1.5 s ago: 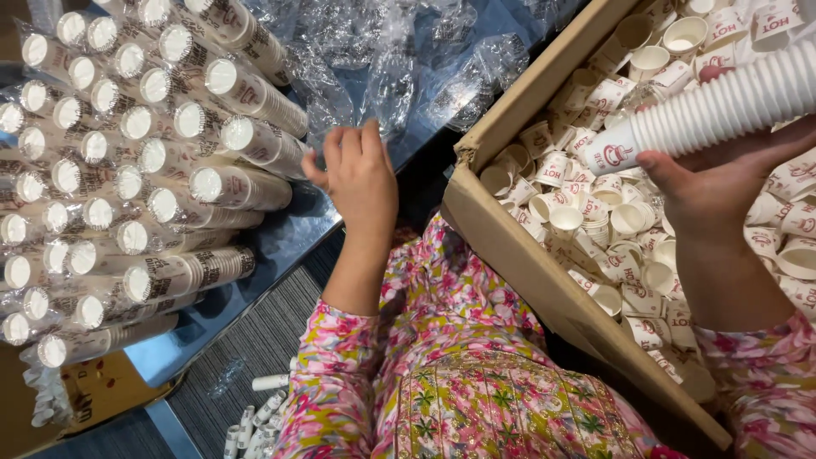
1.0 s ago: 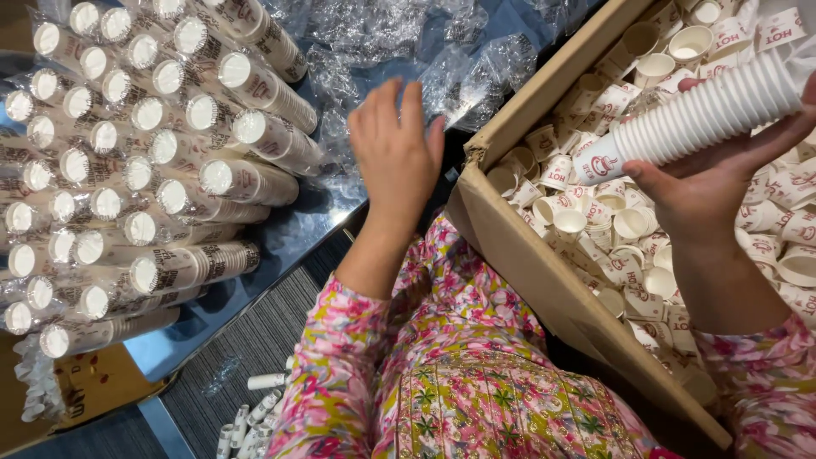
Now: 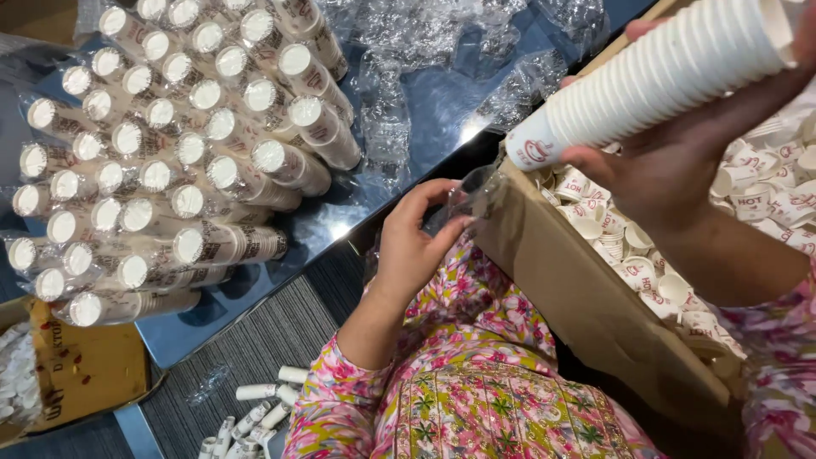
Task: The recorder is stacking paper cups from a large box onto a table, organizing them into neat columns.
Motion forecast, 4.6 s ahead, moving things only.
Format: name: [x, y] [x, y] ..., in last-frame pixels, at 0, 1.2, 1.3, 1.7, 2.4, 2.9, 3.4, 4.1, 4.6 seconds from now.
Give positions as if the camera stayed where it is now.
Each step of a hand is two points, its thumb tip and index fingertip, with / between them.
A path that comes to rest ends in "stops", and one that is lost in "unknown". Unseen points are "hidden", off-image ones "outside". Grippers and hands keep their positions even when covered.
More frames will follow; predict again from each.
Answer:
tall stack of paper cups: [650, 83] [466, 179] [469, 176] [465, 175] [436, 200] [415, 238] [447, 238] [396, 252] [404, 258]
clear printed plastic sleeve: [459, 207] [428, 261] [431, 261] [424, 258] [417, 262] [412, 262] [450, 238] [396, 259] [403, 258]
left hand: [468, 220]/[452, 184] [437, 256]/[434, 216] [432, 254]/[430, 214] [419, 237]/[417, 205] [422, 252]/[422, 205] [423, 267]/[406, 209] [440, 265]/[440, 245] [367, 238]/[367, 227] [363, 220]/[354, 209]
right hand: [555, 152]/[805, 66] [454, 243]/[513, 121] [454, 241]/[519, 122] [448, 240]/[516, 132] [446, 255]/[446, 170] [430, 251]/[404, 197] [446, 246]/[418, 210] [430, 264]/[403, 208] [423, 272]/[397, 227]

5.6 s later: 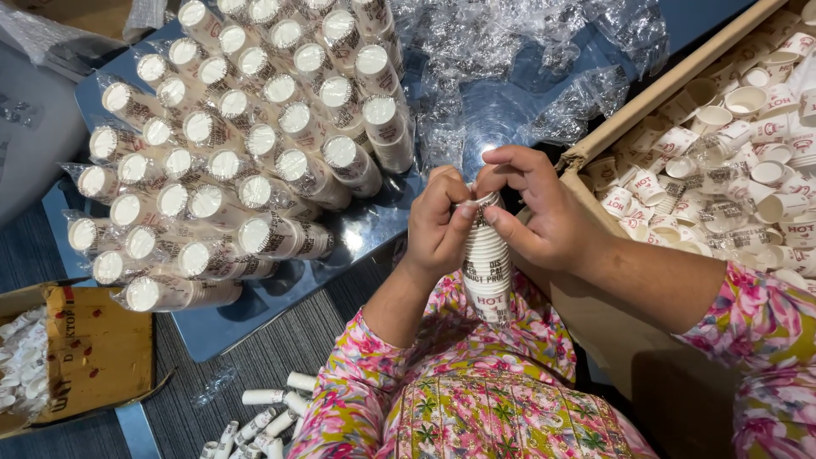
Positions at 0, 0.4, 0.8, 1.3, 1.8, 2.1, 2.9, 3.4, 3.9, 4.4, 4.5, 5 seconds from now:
tall stack of paper cups: [487, 259] [515, 254] [511, 231] [494, 213] [504, 246] [427, 279] [121, 396] [131, 351] [131, 341] [96, 360] [102, 356] [145, 321]
clear printed plastic sleeve: [487, 259] [515, 254] [511, 231] [494, 213] [504, 250] [427, 279] [121, 396] [131, 351] [131, 341] [96, 360] [102, 356] [145, 321]
cluster of wrapped cup stacks: [242, 153] [242, 153] [242, 153] [242, 153] [242, 153] [242, 153] [242, 153] [242, 153] [242, 153] [242, 153] [242, 153] [281, 172]
left hand: [474, 200]/[464, 206] [476, 183]/[474, 160] [495, 371]/[491, 261] [526, 260]/[502, 256] [520, 238]/[498, 197] [474, 265]/[436, 234] [218, 335]/[166, 345] [174, 357]/[166, 332] [148, 359]/[156, 319] [145, 377]/[108, 340] [180, 369]/[115, 348] [284, 304]/[164, 321]
right hand: [489, 214]/[492, 158] [499, 165]/[494, 149] [520, 138]/[519, 122] [501, 156]/[493, 146] [492, 171]/[481, 157] [507, 160]/[493, 150] [529, 161]/[516, 162] [536, 169]/[524, 169] [525, 189]/[512, 182] [519, 193]/[508, 185] [486, 212]/[489, 155] [390, 210]/[423, 133]

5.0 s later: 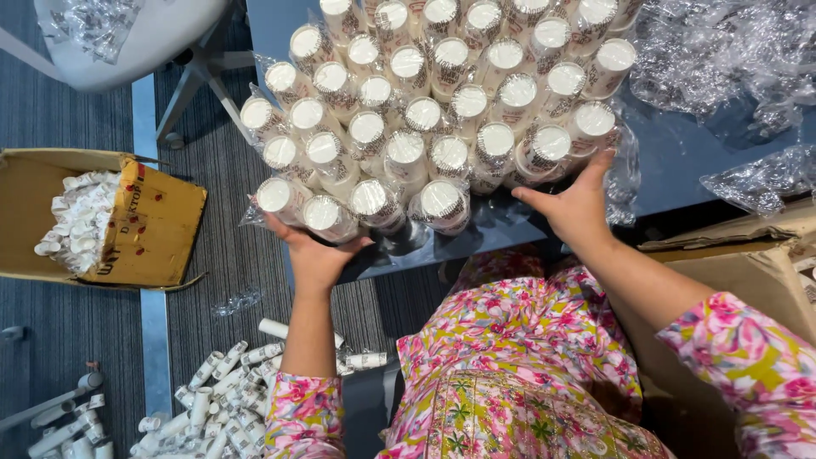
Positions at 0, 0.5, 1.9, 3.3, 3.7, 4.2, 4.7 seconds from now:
tall stack of paper cups: [288, 203] [292, 196] outside stops
clear printed plastic sleeve: [288, 203] [292, 196] outside stops
cluster of wrapped cup stacks: [440, 108] [438, 112] [470, 84] stops
left hand: [371, 240]/[261, 209] [369, 236]/[262, 202] [663, 294]/[665, 270] outside outside outside outside
right hand: [519, 191]/[602, 128] [517, 191]/[603, 141] outside [732, 273]/[754, 250] outside outside [736, 274]/[766, 250]

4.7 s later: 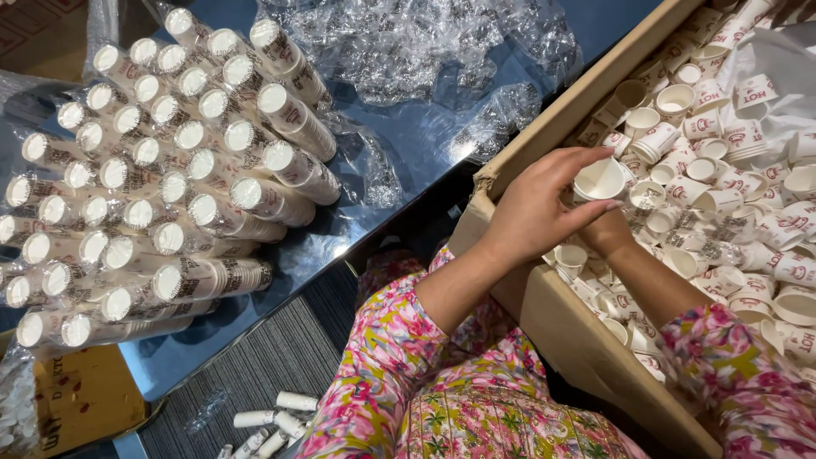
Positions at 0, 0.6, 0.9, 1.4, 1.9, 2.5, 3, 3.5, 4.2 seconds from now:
white paper cup with red print: hidden [627, 173] [634, 180] [608, 175] [603, 191] hidden hidden hidden hidden
left hand: [615, 207]/[610, 150] [610, 208]/[605, 148] [614, 217]/[613, 148] [612, 210]/[615, 148] [613, 218]/[612, 175] [607, 215]/[597, 139] [604, 218]/[596, 131] [606, 214]/[612, 166] [610, 216]/[611, 164]
right hand: [560, 194]/[572, 161] [614, 197]/[639, 158] [627, 200]/[644, 161] [626, 175]/[626, 149] [569, 174]/[582, 149] [584, 176]/[589, 161] [624, 188]/[627, 180] [534, 225]/[532, 187] [600, 208]/[605, 187]

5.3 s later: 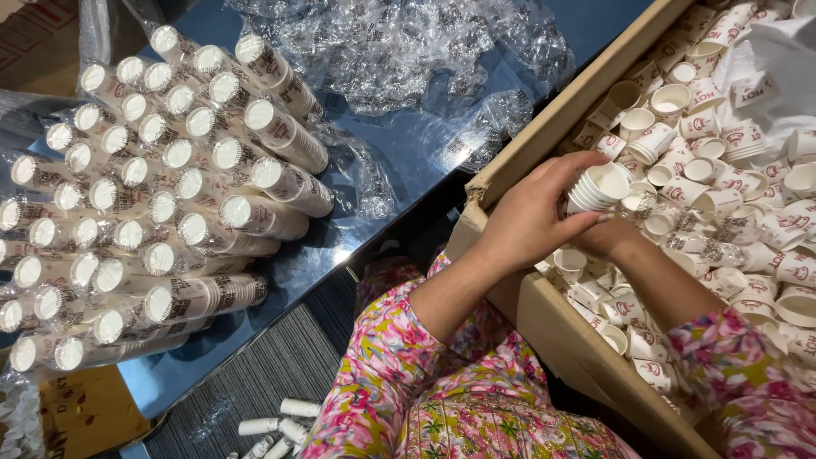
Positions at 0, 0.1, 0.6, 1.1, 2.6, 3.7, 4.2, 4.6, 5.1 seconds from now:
short stack of paper cups: [597, 189] [597, 188] [593, 183] [591, 178] [602, 208] [572, 170] [585, 198] [592, 182] [589, 184]
few nested paper cups: hidden hidden hidden [655, 130] [605, 207] [574, 164] [587, 194] hidden hidden
white paper cup with red print: hidden hidden hidden hidden hidden [621, 167] [640, 179] [595, 177] [592, 178]
left hand: [606, 218]/[604, 157] [605, 217]/[604, 157] [602, 213]/[599, 152] [598, 202]/[590, 144] [592, 230]/[609, 160] [575, 204]/[575, 140] [582, 236]/[595, 143] [587, 223]/[614, 149] [581, 220]/[600, 147]
right hand: [550, 228]/[539, 198] [540, 227]/[531, 193] [539, 221]/[527, 191] [642, 162]/[694, 109] [604, 190]/[613, 176] [628, 195]/[624, 178] [677, 179]/[689, 174] [629, 187]/[633, 170] [606, 237]/[590, 219]

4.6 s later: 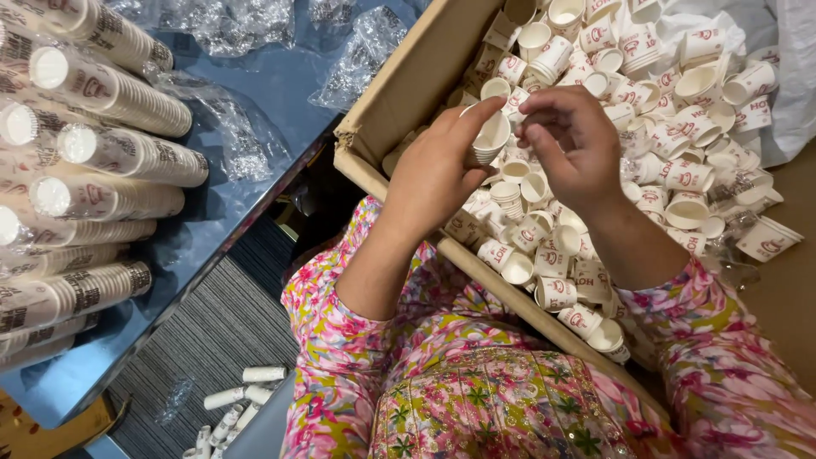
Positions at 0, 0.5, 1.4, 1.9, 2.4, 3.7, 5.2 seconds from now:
short stack of paper cups: [486, 135] [484, 137] [486, 137] [484, 140] [488, 145] [498, 142] [470, 128]
white paper cup with red print: hidden hidden hidden [517, 152] [527, 153] [501, 135] hidden
left hand: [490, 178]/[501, 98] [483, 175]/[488, 95] [489, 174]/[486, 92] [495, 179]/[482, 94] [496, 185]/[486, 101] [504, 185]/[508, 100] [494, 159]/[461, 80]
right hand: [523, 135]/[524, 116] [519, 181]/[503, 165] [507, 207]/[496, 193] [527, 164]/[523, 135] [538, 169]/[541, 154] [682, 291]/[688, 290] [489, 223]/[479, 189]

